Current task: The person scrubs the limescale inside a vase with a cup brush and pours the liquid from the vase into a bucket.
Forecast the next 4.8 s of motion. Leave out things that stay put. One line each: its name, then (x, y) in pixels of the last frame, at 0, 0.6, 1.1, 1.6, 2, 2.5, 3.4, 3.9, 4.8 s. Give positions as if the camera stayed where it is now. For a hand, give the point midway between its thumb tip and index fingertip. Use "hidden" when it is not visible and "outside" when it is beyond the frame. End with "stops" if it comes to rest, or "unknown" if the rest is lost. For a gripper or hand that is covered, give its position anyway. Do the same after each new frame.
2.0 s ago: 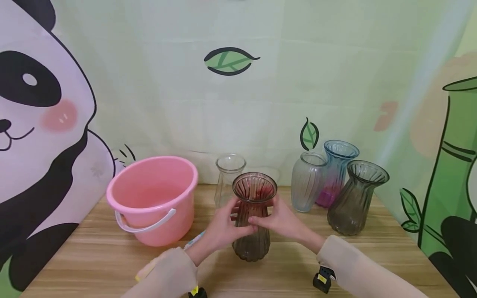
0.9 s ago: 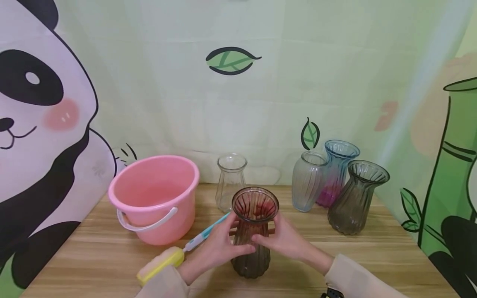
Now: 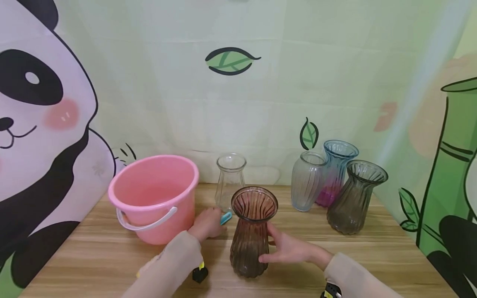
yellow sponge cup brush with blue handle: (184, 249) (184, 249) (198, 234) (201, 221) (193, 203) (171, 173) (212, 169) (232, 168) (252, 209)
left hand: (222, 218) (223, 217) (235, 193) (217, 167) (172, 160) (115, 154) (166, 123) (215, 121) (249, 165)

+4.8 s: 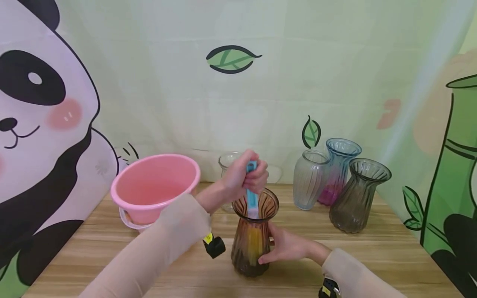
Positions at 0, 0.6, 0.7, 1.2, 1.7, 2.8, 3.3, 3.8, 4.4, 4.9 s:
yellow sponge cup brush with blue handle: (253, 209) (254, 226) (255, 226) (255, 215) (253, 194) (254, 223) (251, 192) (253, 214) (252, 227) (253, 220)
left hand: (250, 165) (253, 181) (254, 181) (258, 168) (251, 147) (255, 176) (250, 144) (252, 169) (251, 181) (252, 173)

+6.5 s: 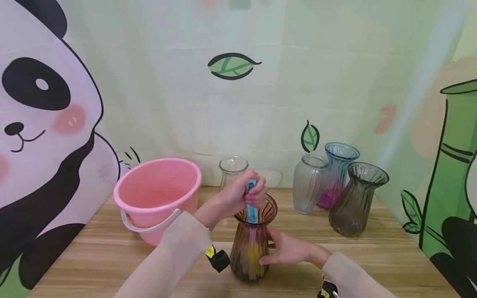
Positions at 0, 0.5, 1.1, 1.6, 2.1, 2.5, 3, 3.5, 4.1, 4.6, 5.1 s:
yellow sponge cup brush with blue handle: (253, 228) (253, 203) (256, 217) (254, 230) (255, 228) (254, 197) (256, 214) (255, 229) (255, 224) (250, 201) (242, 189)
left hand: (251, 183) (251, 157) (256, 171) (255, 184) (256, 181) (256, 152) (255, 167) (255, 184) (256, 179) (244, 154) (225, 142)

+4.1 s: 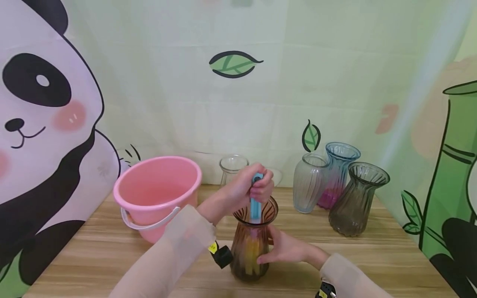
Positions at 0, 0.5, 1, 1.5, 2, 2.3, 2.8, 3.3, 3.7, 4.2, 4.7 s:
yellow sponge cup brush with blue handle: (255, 223) (250, 200) (243, 187) (224, 170) (158, 162) (169, 192) (172, 233) (181, 238) (179, 243) (180, 249) (180, 248)
left hand: (257, 178) (244, 153) (226, 141) (189, 120) (102, 110) (162, 132) (216, 178) (226, 193) (226, 210) (227, 221) (229, 212)

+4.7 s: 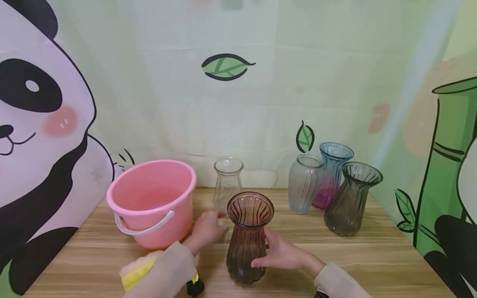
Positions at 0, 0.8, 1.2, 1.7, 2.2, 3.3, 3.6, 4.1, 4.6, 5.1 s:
brown ribbed glass vase: (248, 238) (247, 236) (248, 236) (242, 232) (225, 191) (213, 154) (213, 156) (222, 159) (228, 158) (235, 188)
left hand: (225, 215) (164, 190) (122, 184) (118, 190) (118, 189) (118, 190) (118, 190) (113, 189) (185, 179) (229, 196)
right hand: (246, 236) (244, 230) (243, 231) (238, 225) (234, 197) (211, 151) (211, 153) (221, 159) (229, 163) (235, 185)

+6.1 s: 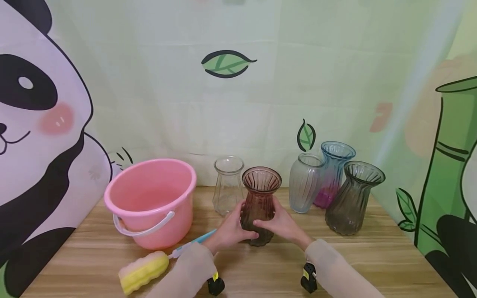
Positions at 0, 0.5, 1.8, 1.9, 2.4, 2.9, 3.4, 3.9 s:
brown ribbed glass vase: (259, 207) (261, 200) (264, 184) stops
left hand: (250, 210) (249, 206) (236, 220) (236, 220) (237, 225) (237, 226) (240, 229) (243, 227)
right hand: (254, 201) (260, 196) (271, 179) (278, 178) (310, 172) (307, 164) (304, 164) (302, 167)

